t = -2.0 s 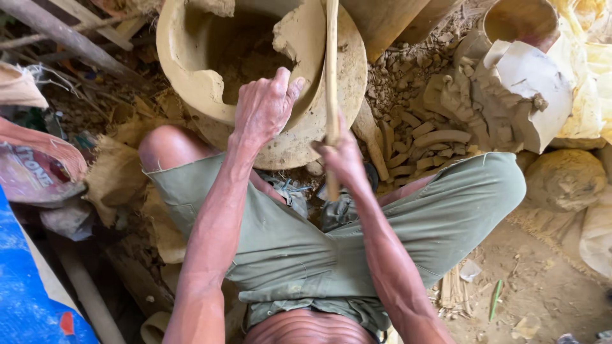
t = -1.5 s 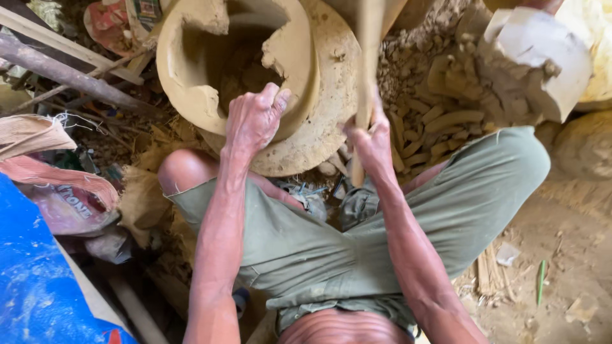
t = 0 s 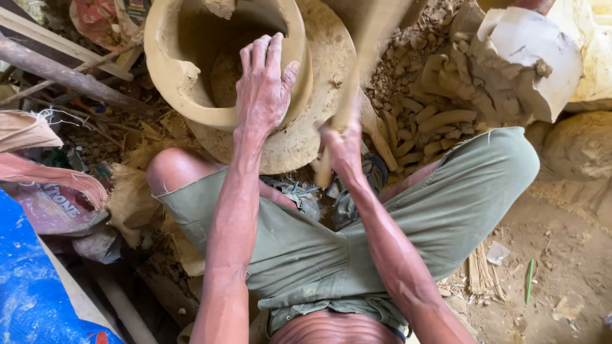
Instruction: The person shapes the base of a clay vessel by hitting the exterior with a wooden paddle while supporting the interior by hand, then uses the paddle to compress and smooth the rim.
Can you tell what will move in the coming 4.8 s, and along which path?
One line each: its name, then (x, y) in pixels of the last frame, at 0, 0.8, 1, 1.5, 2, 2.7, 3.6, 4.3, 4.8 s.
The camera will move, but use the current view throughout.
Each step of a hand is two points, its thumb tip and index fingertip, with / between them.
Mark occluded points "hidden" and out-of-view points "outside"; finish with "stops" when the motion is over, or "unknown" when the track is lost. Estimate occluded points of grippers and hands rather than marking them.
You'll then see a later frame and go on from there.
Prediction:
clay vessel with three rim lugs: (226, 50) (215, 36) (217, 48) (222, 38) (230, 37) (226, 37) (249, 26) (248, 30) (241, 24)
wide wooden paddle: (358, 76) (311, 94) (323, 95) (321, 75) (353, 76) (315, 80) (380, 71) (379, 69) (316, 89)
round clay-covered turntable: (268, 84) (268, 84) (268, 84) (268, 84) (268, 84) (266, 80) (274, 72) stops
left hand: (295, 65)/(276, 34) (298, 35)/(275, 32) (293, 48)/(280, 45) (290, 52)/(285, 46) (287, 66)/(282, 66) (298, 35)/(280, 16) (294, 58)/(295, 49) (311, 60)/(286, 79) (302, 58)/(278, 80)
right hand: (316, 122)/(333, 102) (303, 148)/(322, 110) (288, 140)/(325, 112) (309, 143)/(334, 98) (310, 116)/(324, 110) (305, 131)/(325, 98) (343, 110)/(377, 83) (342, 103)/(374, 75) (293, 143)/(329, 106)

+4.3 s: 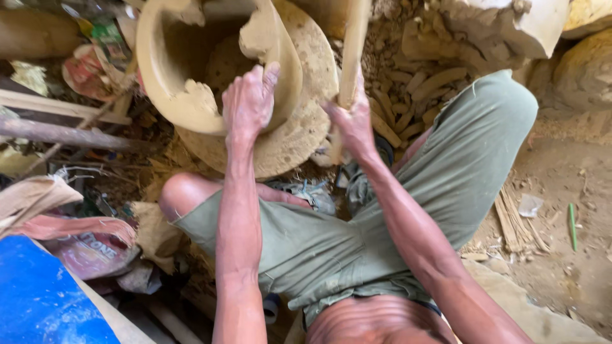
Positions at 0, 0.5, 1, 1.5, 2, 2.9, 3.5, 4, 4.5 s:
clay vessel with three rim lugs: (217, 55) (208, 52) (207, 60) (222, 60) (225, 53) (227, 60) (231, 58) (228, 61) (219, 65)
wide wooden paddle: (351, 62) (298, 95) (331, 65) (352, 63) (316, 85) (368, 73) (336, 62) (341, 88) (315, 82)
left hand: (280, 69)/(265, 92) (272, 70)/(256, 95) (258, 49)/(233, 26) (275, 64)/(259, 46) (276, 73)/(264, 47) (291, 75)/(281, 81) (291, 83)/(277, 87) (295, 68)/(280, 61) (288, 67)/(278, 68)
right hand: (323, 103)/(348, 69) (287, 151)/(313, 108) (316, 127)/(335, 82) (319, 107)/(333, 84) (312, 142)/(330, 101) (330, 113)/(354, 85) (333, 124)/(351, 74) (304, 141)/(331, 103) (306, 152)/(329, 113)

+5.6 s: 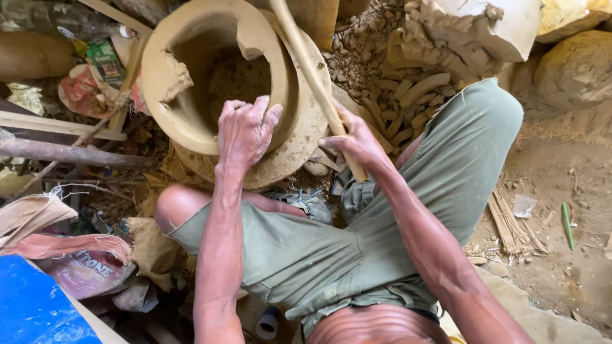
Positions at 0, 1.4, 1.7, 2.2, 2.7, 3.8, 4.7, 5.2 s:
clay vessel with three rim lugs: (217, 76) (202, 96) (209, 98) (204, 100) (204, 101) (216, 88) (218, 97) (212, 92)
wide wooden paddle: (314, 81) (291, 90) (287, 104) (308, 98) (286, 94) (308, 103) (339, 86) (306, 105)
left hand: (278, 102)/(268, 100) (268, 112)/(262, 119) (269, 111)/(262, 115) (260, 117)/(256, 123) (254, 125)/(252, 134) (207, 139)/(160, 138) (214, 152)/(168, 149) (196, 151)/(162, 150)
right hand: (325, 146)/(333, 100) (298, 161)/(307, 113) (291, 159)/(294, 120) (300, 155)/(310, 121) (288, 161)/(300, 112) (311, 160)/(327, 118) (311, 141)/(330, 104) (314, 166)/(325, 124)

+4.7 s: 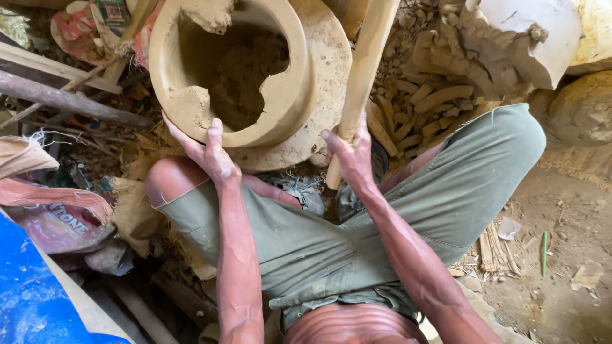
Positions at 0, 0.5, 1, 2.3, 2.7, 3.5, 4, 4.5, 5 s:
clay vessel with three rim lugs: (231, 67) (225, 60) (219, 80) (187, 84) (178, 91) (208, 71) (224, 76) (246, 76) (247, 74)
wide wooden paddle: (361, 81) (322, 94) (301, 99) (180, 42) (197, 27) (145, 131) (378, 84) (414, 76) (373, 81)
left hand: (217, 126)/(166, 113) (199, 122)/(159, 113) (203, 132)/(165, 131) (198, 133)/(167, 135) (192, 143)/(167, 138) (168, 156)/(164, 129) (203, 130)/(169, 122) (291, 125)/(247, 72) (302, 120)/(263, 74)
right hand: (323, 133)/(347, 98) (318, 158)/(335, 117) (322, 151)/(331, 109) (297, 90)/(265, 28) (310, 71)/(279, 10) (279, 162)/(236, 127) (385, 131)/(384, 110) (425, 90)/(433, 75) (372, 117)/(365, 113)

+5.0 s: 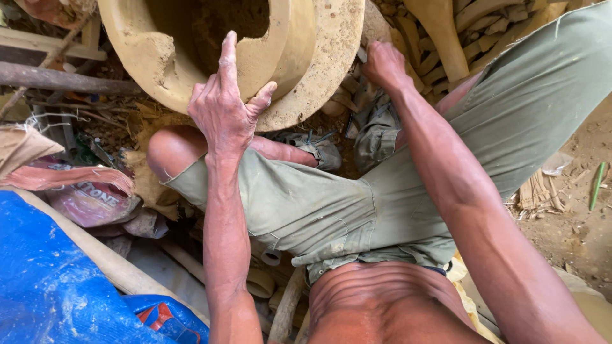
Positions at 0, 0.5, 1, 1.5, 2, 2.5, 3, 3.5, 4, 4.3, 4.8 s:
clay vessel with three rim lugs: (206, 38) (189, 42) (173, 60) (179, 68) (183, 53) (178, 51) (141, 70) (177, 41) (168, 23) (178, 11) (178, 29)
narrow wooden paddle: (377, 29) (372, 36) (343, 47) (235, 79) (263, 54) (196, 45) (256, 62) (334, 48) (314, 66) (317, 71) (208, 68)
round clay-covered turntable: (258, 43) (258, 43) (258, 43) (258, 43) (258, 43) (258, 43) (258, 43) (242, 32) (221, 31) (218, 33) (188, 75)
left hand: (284, 88)/(227, 35) (276, 92)/(216, 45) (264, 85)/(193, 40) (158, 49)/(210, 7) (140, 42)/outside (136, 44)/outside (129, 95)/(134, 23) (251, 125)/(210, 97) (273, 93)/(214, 34) (274, 88)/(231, 40) (154, 12)/(234, 5)
right hand: (379, 62)/(371, 58) (379, 62)/(390, 43) (346, 59)/(349, 55) (313, 127)/(258, 63) (343, 82)/(283, 35) (295, 102)/(225, 57) (342, 95)/(285, 47) (360, 112)/(372, 11) (344, 125)/(355, 35) (346, 126)/(353, 36) (300, 136)/(244, 58)

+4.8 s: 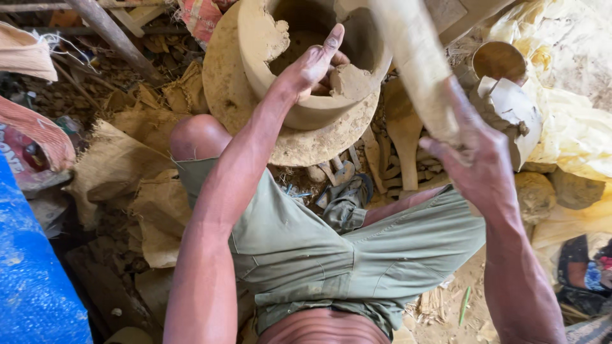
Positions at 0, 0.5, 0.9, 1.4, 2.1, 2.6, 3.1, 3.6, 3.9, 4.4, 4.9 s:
clay vessel with three rim lugs: (314, 48) (311, 47) (315, 47) (316, 49) (312, 51) (302, 56) (291, 46) (295, 40) (293, 43) (288, 37) (284, 44)
narrow wooden paddle: (426, 76) (437, 63) (437, 66) (416, 66) (381, 90) (437, 120) (382, 99) (372, 131) (408, 143) (409, 123) (395, 111)
round clay-covered turntable: (292, 76) (292, 76) (292, 76) (292, 76) (292, 76) (292, 76) (292, 76) (283, 79) (283, 82) stops
left hand: (335, 30)/(346, 60) (325, 27)/(334, 13) (325, 23)/(339, 33) (323, 15)/(339, 27) (316, 16)/(317, 14) (334, 121)/(302, 96) (344, 108)/(313, 85) (318, 121)/(301, 65) (333, 109)/(298, 87) (324, 106)/(308, 42) (337, 99)/(304, 69)
right hand: (420, 147)/(446, 84) (427, 123)/(441, 85) (424, 125)/(433, 89) (423, 108)/(447, 66) (410, 141)/(412, 105) (417, 163)/(449, 120) (382, 161)/(392, 120) (382, 188)/(387, 146) (387, 181)/(421, 145) (381, 166)/(435, 120) (378, 155)/(414, 100)

